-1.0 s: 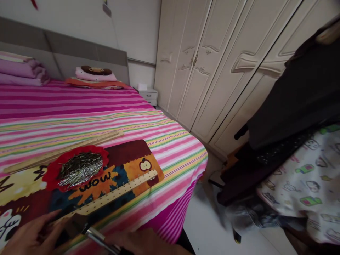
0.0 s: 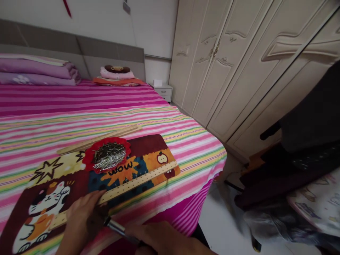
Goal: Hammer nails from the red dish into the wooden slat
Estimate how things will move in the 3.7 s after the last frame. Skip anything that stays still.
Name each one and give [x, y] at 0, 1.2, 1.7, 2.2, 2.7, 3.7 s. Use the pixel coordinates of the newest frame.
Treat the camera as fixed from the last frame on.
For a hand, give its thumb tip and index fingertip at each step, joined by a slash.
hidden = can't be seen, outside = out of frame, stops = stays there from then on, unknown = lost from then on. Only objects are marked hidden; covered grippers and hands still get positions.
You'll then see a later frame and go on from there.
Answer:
claw hammer with metal shaft: [120, 230] [160, 193] [162, 203] [161, 205] [160, 205] [145, 202]
small steel nail: hidden hidden [104, 179] [112, 186] [116, 184] [116, 185]
right hand: outside/[124, 231] [168, 214]/[160, 195] [169, 219]/[162, 200] [168, 223]/[160, 203] [167, 223]/[160, 204] [153, 220]/[144, 201]

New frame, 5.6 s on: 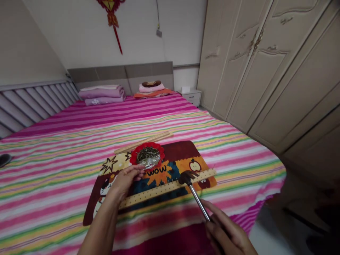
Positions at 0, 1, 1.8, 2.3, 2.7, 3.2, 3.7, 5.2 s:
claw hammer with metal shaft: hidden [192, 207] [177, 201] [196, 198] [195, 206] [193, 217] [187, 216] [192, 203]
small steel nail: [144, 168] [152, 187] [151, 187] hidden hidden hidden hidden hidden
small steel nail: hidden hidden hidden hidden [140, 167] [146, 191] [145, 192] hidden
left hand: [142, 170]/[144, 167] [153, 188]/[153, 186] [150, 186]/[150, 185] [145, 166]/[147, 168] [141, 166]/[140, 168] [148, 190]/[145, 191] [145, 192]/[145, 192] [146, 166]/[147, 167]

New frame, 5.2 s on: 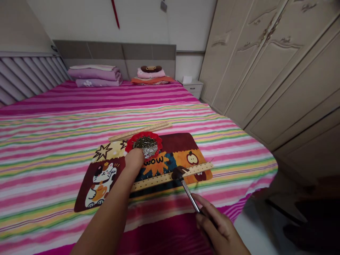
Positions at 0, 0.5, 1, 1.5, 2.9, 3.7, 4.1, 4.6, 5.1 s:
claw hammer with metal shaft: [191, 197] [189, 206] [186, 216] [187, 214] [181, 197] [193, 201] [187, 213] [182, 217] [177, 217]
small steel nail: hidden [132, 160] [128, 187] [135, 183] hidden hidden hidden hidden hidden
small steel nail: hidden hidden hidden hidden hidden [139, 152] [128, 179] [131, 186] [131, 186]
left hand: [142, 156]/[144, 157] [135, 161]/[133, 158] [125, 190]/[128, 184] [137, 183]/[136, 180] [134, 172]/[136, 169] [138, 153]/[138, 154] [130, 180]/[128, 176] [133, 185]/[131, 184] [130, 188]/[131, 186]
right hand: [198, 212]/[190, 194] [198, 225]/[189, 203] [192, 235]/[183, 209] [192, 229]/[184, 208] [188, 212]/[181, 194] [200, 215]/[191, 197] [192, 229]/[185, 205] [187, 233]/[181, 209] [182, 233]/[174, 208]

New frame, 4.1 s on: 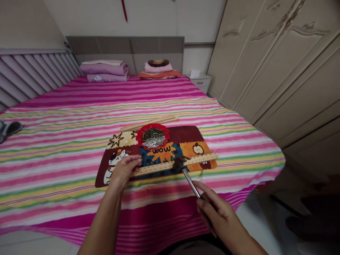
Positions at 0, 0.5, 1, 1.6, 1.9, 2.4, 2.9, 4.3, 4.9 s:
claw hammer with metal shaft: [193, 186] [189, 189] [184, 189] [153, 177] [161, 181] [196, 172] [196, 179] [186, 185] [169, 180]
small steel nail: [141, 159] [143, 165] [143, 166] [141, 167] [143, 167] hidden hidden hidden hidden
small steel nail: hidden hidden hidden hidden hidden hidden [145, 141] [136, 166] [138, 167]
left hand: [143, 159]/[140, 157] [145, 164]/[143, 164] [143, 167]/[143, 167] [140, 168]/[142, 169] [140, 168]/[142, 167] [147, 141]/[150, 143] [146, 141]/[145, 142] [139, 164]/[136, 164] [138, 168]/[139, 169]
right hand: [197, 196]/[191, 182] [193, 199]/[188, 184] [189, 199]/[182, 183] [157, 184]/[149, 173] [168, 190]/[160, 178] [204, 182]/[196, 173] [204, 189]/[196, 178] [191, 195]/[187, 182] [173, 189]/[168, 176]

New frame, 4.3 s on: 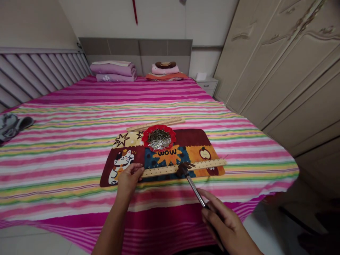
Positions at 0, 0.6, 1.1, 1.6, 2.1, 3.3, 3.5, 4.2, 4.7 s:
claw hammer with metal shaft: [197, 193] [180, 186] [158, 181] [201, 186] [211, 185] [197, 201] [195, 200] [170, 187] [151, 184]
left hand: [146, 167]/[143, 166] [145, 170]/[145, 171] [144, 171]/[144, 174] [149, 150]/[150, 149] [156, 142]/[157, 145] [140, 169]/[137, 168] [139, 169]/[137, 167] [139, 171]/[140, 172] [138, 172]/[139, 175]
right hand: [203, 205]/[196, 189] [184, 196]/[177, 181] [163, 189]/[154, 176] [209, 199]/[200, 185] [221, 197]/[210, 184] [205, 215]/[196, 196] [203, 216]/[194, 196] [175, 198]/[166, 183] [155, 192]/[145, 177]

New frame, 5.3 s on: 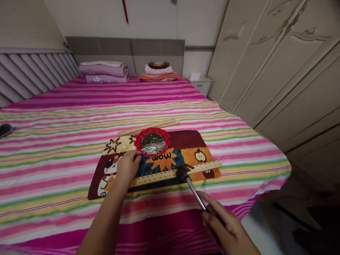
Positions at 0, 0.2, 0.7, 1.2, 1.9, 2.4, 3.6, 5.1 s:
claw hammer with metal shaft: [197, 196] [202, 191] [200, 199] [189, 212] [183, 211] [159, 208] [190, 197] hidden
small steel nail: hidden hidden [137, 151] [120, 182] [125, 181] [126, 180] hidden hidden
left hand: [139, 156]/[141, 155] [146, 151]/[149, 152] [138, 154]/[137, 150] [122, 184]/[121, 179] [126, 180]/[126, 177] [124, 181]/[126, 179] [132, 161]/[134, 159] [136, 147]/[132, 145]
right hand: [204, 209]/[195, 192] [210, 205]/[201, 189] [208, 213]/[199, 195] [197, 231]/[187, 206] [190, 230]/[181, 206] [167, 226]/[157, 203] [198, 214]/[190, 196] unknown

